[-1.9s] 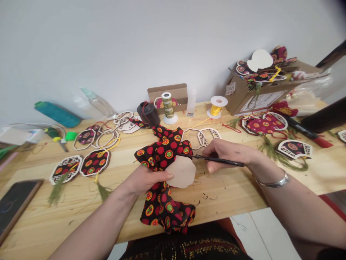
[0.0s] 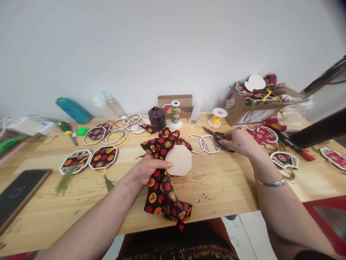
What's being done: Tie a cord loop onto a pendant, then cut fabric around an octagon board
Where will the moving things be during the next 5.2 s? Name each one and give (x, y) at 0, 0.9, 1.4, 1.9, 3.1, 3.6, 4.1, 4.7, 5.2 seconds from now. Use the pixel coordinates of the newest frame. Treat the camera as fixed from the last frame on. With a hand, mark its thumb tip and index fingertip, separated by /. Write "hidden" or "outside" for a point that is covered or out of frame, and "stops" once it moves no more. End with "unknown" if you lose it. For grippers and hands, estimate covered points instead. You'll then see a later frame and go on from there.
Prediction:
black fabric with red and yellow dots: (162, 176) (164, 175) (165, 176) (165, 176) (167, 176) (167, 178) (167, 178) (173, 168) (161, 149)
pale wooden octagon board: (178, 160) (182, 167) (183, 166) (183, 164) (184, 166) (184, 167) (185, 168) (194, 148) (197, 142)
left hand: (174, 165)/(176, 157) (177, 170)/(180, 157) (178, 169)/(179, 157) (179, 168)/(179, 159) (180, 169)/(180, 158) (180, 169)/(181, 157) (181, 170)/(181, 159) (174, 162)/(177, 151) (150, 133)/(157, 135)
right hand: (221, 140)/(226, 144) (186, 148)/(183, 148) (192, 134)/(194, 137) (183, 154)/(187, 160) (181, 160)/(184, 164) (179, 158)/(178, 161) (179, 159)/(182, 163) (192, 140)/(191, 141) (195, 135)/(195, 139)

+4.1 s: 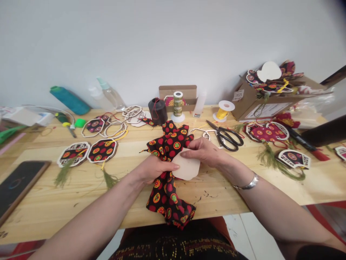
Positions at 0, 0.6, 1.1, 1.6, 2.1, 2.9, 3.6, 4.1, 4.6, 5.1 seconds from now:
black fabric with red and yellow dots: (167, 175) (173, 164) (161, 144) (164, 137) (157, 129) (154, 136) (154, 137) (156, 135) (157, 133) (155, 137)
pale wooden octagon board: (186, 165) (197, 144) (200, 138) (199, 137) (197, 139) (189, 146) (186, 150) (187, 147) (193, 140) (190, 145)
left hand: (182, 167)/(182, 155) (175, 158)/(178, 147) (149, 126)/(157, 129) (187, 177)/(205, 168) (163, 145)/(164, 149) (172, 145)/(176, 143) (168, 141)/(180, 143) (157, 135)/(176, 136) (150, 142)/(162, 149) (186, 164)/(191, 148)
right hand: (181, 155)/(183, 159) (195, 135)/(194, 136) (198, 129)/(198, 134) (197, 129)/(198, 133) (196, 130)/(195, 132) (189, 136)/(188, 138) (185, 140)/(185, 142) (186, 138)/(187, 139) (192, 132)/(191, 134) (190, 135)/(189, 138)

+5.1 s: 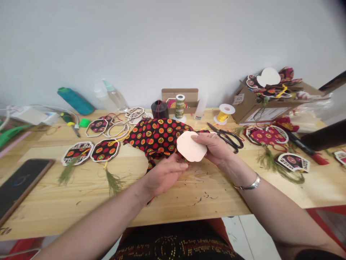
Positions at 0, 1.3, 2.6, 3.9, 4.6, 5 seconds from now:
pale wooden octagon board: (191, 147) (187, 150) (185, 152) (183, 152) stops
left hand: (187, 164)/(192, 149) (174, 147)/(179, 146) (182, 157)/(182, 151) (168, 146)/(179, 140) (171, 144)/(177, 140) (174, 145)/(176, 141)
right hand: (191, 137)/(191, 140) (186, 141)/(187, 145) (184, 143)/(187, 148) (187, 144)/(188, 148) (186, 146)/(185, 149) (185, 146)/(185, 149)

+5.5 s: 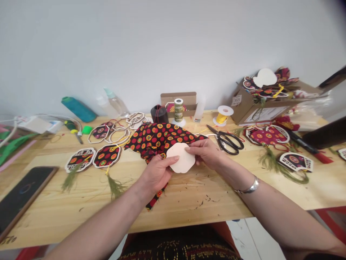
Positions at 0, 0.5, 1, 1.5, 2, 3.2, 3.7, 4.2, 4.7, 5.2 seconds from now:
black scissors: (225, 139) (225, 139) (225, 139) (223, 138) (228, 134) (212, 145) stops
pale wooden octagon board: (181, 157) (180, 158) (176, 156) (175, 155) (174, 154) (177, 158) (180, 162) stops
left hand: (183, 156)/(183, 149) (181, 157)/(182, 147) (176, 155)/(176, 144) (173, 154)/(174, 145) (172, 153)/(173, 145) (175, 157)/(179, 148) (178, 159)/(183, 149) (178, 159)/(182, 148) (178, 159)/(183, 149) (176, 157)/(182, 150)
right hand: (184, 149)/(186, 154) (183, 150)/(185, 155) (198, 136)/(198, 144) (236, 144)/(233, 145) (240, 142)/(237, 139) (183, 166)/(178, 151) (185, 176)/(175, 151) (185, 176)/(176, 152) stops

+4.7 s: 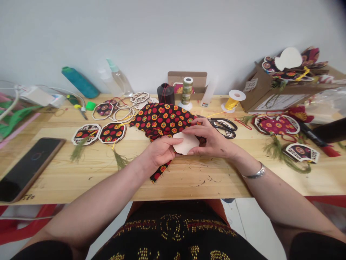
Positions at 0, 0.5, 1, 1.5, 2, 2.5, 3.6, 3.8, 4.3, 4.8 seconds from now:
black scissors: (221, 126) (221, 126) (221, 126) (221, 126) (221, 126) (221, 126) (214, 124) (221, 117) (235, 117) (225, 134)
pale wooden octagon board: (185, 143) (185, 143) (185, 143) (185, 144) (185, 143) (185, 144) (182, 137) (181, 136) (178, 133) (177, 132)
left hand: (183, 140)/(188, 131) (181, 138)/(186, 133) (177, 130)/(188, 130) (174, 127)/(189, 131) (178, 131)/(186, 131) (177, 130)/(188, 131) (181, 139)/(184, 131) (181, 137)/(184, 130) (178, 133)/(181, 123) (177, 133)/(179, 120)
right hand: (189, 155)/(182, 134) (189, 156)/(181, 134) (189, 156)/(181, 135) (189, 156)/(182, 135) (189, 156)/(182, 135) (188, 156)/(182, 135) (223, 127)/(218, 124) (234, 121)/(227, 118) (254, 119)/(215, 130) (225, 129)/(221, 150)

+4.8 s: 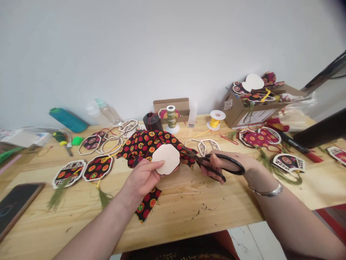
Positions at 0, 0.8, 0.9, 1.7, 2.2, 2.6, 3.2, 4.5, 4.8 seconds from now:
black scissors: (208, 162) (207, 165) (205, 165) (204, 161) (203, 162) (198, 162) stops
black fabric with red and yellow dots: (147, 147) (145, 147) (145, 147) (147, 148) (148, 149) (146, 150) (145, 150) (142, 151) (143, 152)
left hand: (166, 161)/(167, 146) (161, 156)/(160, 141) (161, 157)/(161, 141) (168, 161)/(169, 156) (172, 164)/(173, 160) (169, 162)/(171, 157) (167, 161)/(168, 157) (169, 162)/(171, 157) (171, 166)/(174, 161)
right hand: (206, 157)/(209, 177) (208, 158)/(205, 181) (208, 159)/(202, 182) (209, 152)/(198, 177) (206, 157)/(200, 176) (203, 162)/(200, 175) (196, 163)/(197, 176) (198, 160)/(199, 173) (200, 159)/(202, 172)

